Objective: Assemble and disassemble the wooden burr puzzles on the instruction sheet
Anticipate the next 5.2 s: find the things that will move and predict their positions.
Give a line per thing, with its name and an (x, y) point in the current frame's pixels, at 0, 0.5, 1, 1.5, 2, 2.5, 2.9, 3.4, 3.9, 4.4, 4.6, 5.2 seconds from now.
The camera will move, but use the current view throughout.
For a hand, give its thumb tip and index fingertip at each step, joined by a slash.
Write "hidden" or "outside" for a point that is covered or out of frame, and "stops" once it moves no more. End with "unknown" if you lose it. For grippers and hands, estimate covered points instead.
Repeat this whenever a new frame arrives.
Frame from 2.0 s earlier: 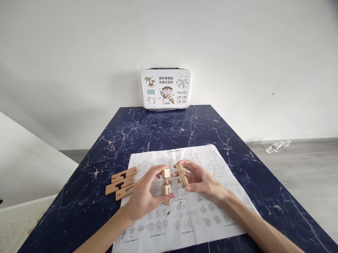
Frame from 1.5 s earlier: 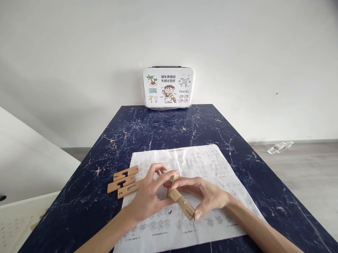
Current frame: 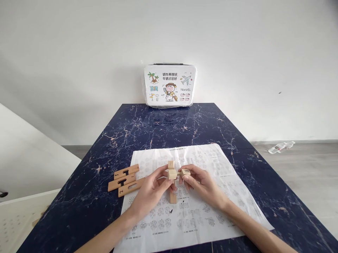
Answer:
pale notched wooden block: (171, 170) (174, 174) (176, 177) (178, 184) (178, 188) (180, 188) (168, 172) (165, 168) (168, 171) (169, 172) (173, 178) (170, 174)
pale notched wooden block: (180, 174) (177, 179) (176, 181) (178, 180) (175, 181) (177, 182) (166, 167) (163, 164) (166, 166) (166, 167) (170, 172) (168, 169)
pale notched wooden block: (173, 195) (173, 195) (173, 195) (173, 195) (173, 195) (173, 195) (173, 195) (178, 187) (185, 180) (184, 174) (185, 175) (180, 177)
left hand: (175, 177)/(176, 167) (178, 185)/(174, 161) (181, 188)/(178, 164) (177, 184)/(178, 171) (176, 182)/(179, 175) (188, 205)/(182, 176) (174, 179)/(167, 164) (171, 174)/(162, 158) (175, 180)/(166, 160) (175, 182)/(164, 160) (177, 189)/(168, 164) (176, 185)/(166, 162)
right hand: (183, 175)/(180, 174) (182, 181)/(182, 178) (182, 179)/(184, 180) (183, 176)/(186, 183) (182, 180)/(181, 178) (182, 175)/(182, 177) (183, 175)/(182, 173) (176, 203)/(175, 177) (181, 174)/(183, 180) (183, 172)/(182, 176) (182, 174)/(182, 176) (186, 167)/(174, 174)

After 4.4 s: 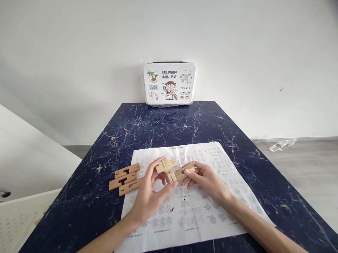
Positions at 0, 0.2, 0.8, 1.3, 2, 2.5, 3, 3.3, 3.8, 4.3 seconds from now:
pale notched wooden block: (169, 171) (173, 176) (170, 173) (167, 170) (169, 171) (171, 173) (173, 177) (176, 180) (178, 183) (180, 184)
pale notched wooden block: (166, 165) (170, 171) (168, 168) (165, 165) (166, 165) (168, 168) (171, 171) (173, 174) (176, 177) (177, 178)
pale notched wooden block: (184, 172) (185, 173) (180, 175) (180, 182) (183, 189) (184, 177) (184, 180) stops
left hand: (175, 181)/(165, 159) (178, 187)/(168, 162) (177, 183)/(166, 161) (173, 179)/(164, 159) (175, 182)/(165, 159) (176, 184)/(167, 160) (179, 190)/(170, 163) (181, 193)/(173, 166) (184, 197)/(178, 169) (184, 198)/(181, 171)
right hand: (183, 171)/(182, 174) (182, 172)/(182, 174) (187, 165)/(174, 173) (185, 182)/(172, 173) (187, 201)/(177, 182) (190, 186)/(177, 165) (190, 188)/(175, 171) (190, 189)/(175, 172) (189, 188)/(173, 173) (189, 190)/(174, 176)

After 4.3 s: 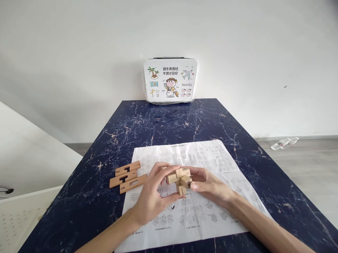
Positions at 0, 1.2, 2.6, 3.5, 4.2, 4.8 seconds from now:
pale notched wooden block: (181, 182) (183, 188) (218, 151) stops
pale notched wooden block: (177, 176) (177, 185) (220, 151) stops
pale notched wooden block: (185, 181) (184, 188) (216, 151) stops
flat brown slat with open notch: (128, 168) (128, 168) (123, 173) (149, 164) (172, 166) (169, 167)
flat brown slat with open notch: (123, 178) (123, 178) (117, 185) (147, 174) (169, 175) (166, 176)
flat brown slat with closed slot: (134, 183) (134, 183) hidden (145, 184) (164, 185) (163, 186)
left hand: (186, 196)/(182, 169) (189, 207)/(185, 172) (161, 176)/(160, 160) (151, 183)/(149, 158) (165, 166)/(166, 159) (162, 163)/(163, 162)
right hand: (190, 188)/(175, 174) (186, 178)/(196, 196) (200, 155)/(203, 166) (187, 169)/(190, 177) (181, 175)/(185, 181) (176, 189)/(171, 182)

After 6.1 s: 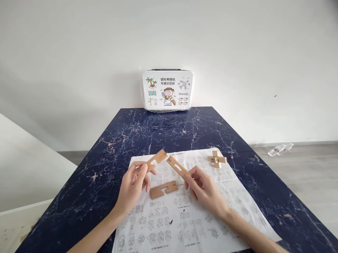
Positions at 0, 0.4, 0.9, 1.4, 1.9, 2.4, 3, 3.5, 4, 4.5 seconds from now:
flat brown slat with open notch: (154, 162) (167, 172) (167, 175) (170, 176) stops
flat brown slat with closed slot: (179, 168) (181, 165) (180, 168) (176, 173) (173, 177) (175, 176) stops
left hand: (149, 164)/(150, 172) (161, 174)/(156, 183) (162, 176)/(158, 185) (165, 178)/(160, 187) (166, 179)/(163, 189) (168, 183)/(161, 193) stops
right hand: (186, 175)/(189, 184) (186, 175)/(190, 183) (188, 181)/(186, 182) (185, 187)/(182, 191) (183, 189)/(179, 192) (185, 186)/(185, 188) (185, 186)/(182, 187) (185, 187)/(182, 189) (187, 186)/(184, 187) (185, 184)/(184, 184)

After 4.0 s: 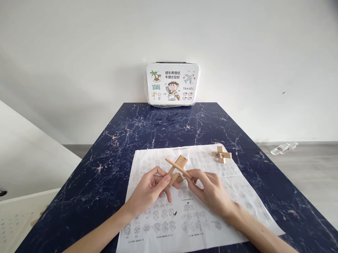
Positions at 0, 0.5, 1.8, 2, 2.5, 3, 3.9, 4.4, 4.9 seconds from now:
flat brown slat with open notch: (176, 169) (176, 168) (166, 160) (167, 160) (170, 162) (173, 168) (177, 175) (176, 177) (178, 179)
flat brown slat with open notch: (175, 180) (175, 180) (193, 170) (199, 171) (188, 169) (184, 170) (179, 172) (172, 176) (172, 178)
flat brown slat with closed slot: (178, 168) (178, 166) (168, 158) (169, 158) (171, 160) (171, 162) (177, 171) (178, 184) (181, 185)
left hand: (172, 176)/(166, 184) (173, 175)/(166, 183) (163, 165)/(164, 171) (163, 165)/(164, 172) (164, 167)/(166, 175) (167, 171)/(169, 181) (171, 180)/(173, 186) (177, 185)/(179, 193) (179, 192)/(182, 192)
right hand: (191, 178)/(188, 179) (189, 176)/(188, 177) (198, 163)/(193, 168) (202, 160)/(194, 166) (191, 176)/(188, 165) (191, 178)/(193, 173) (188, 176)/(192, 175) (185, 183)/(186, 181) (184, 180)/(181, 182)

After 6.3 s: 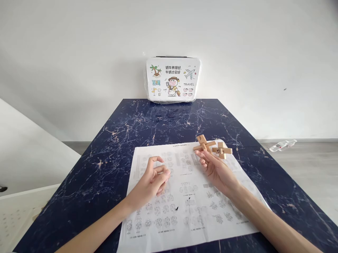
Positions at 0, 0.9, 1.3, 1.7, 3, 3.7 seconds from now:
left hand: (169, 170)/(164, 166) (174, 186)/(176, 190) stops
right hand: (202, 151)/(200, 151) (182, 176)/(184, 184) stops

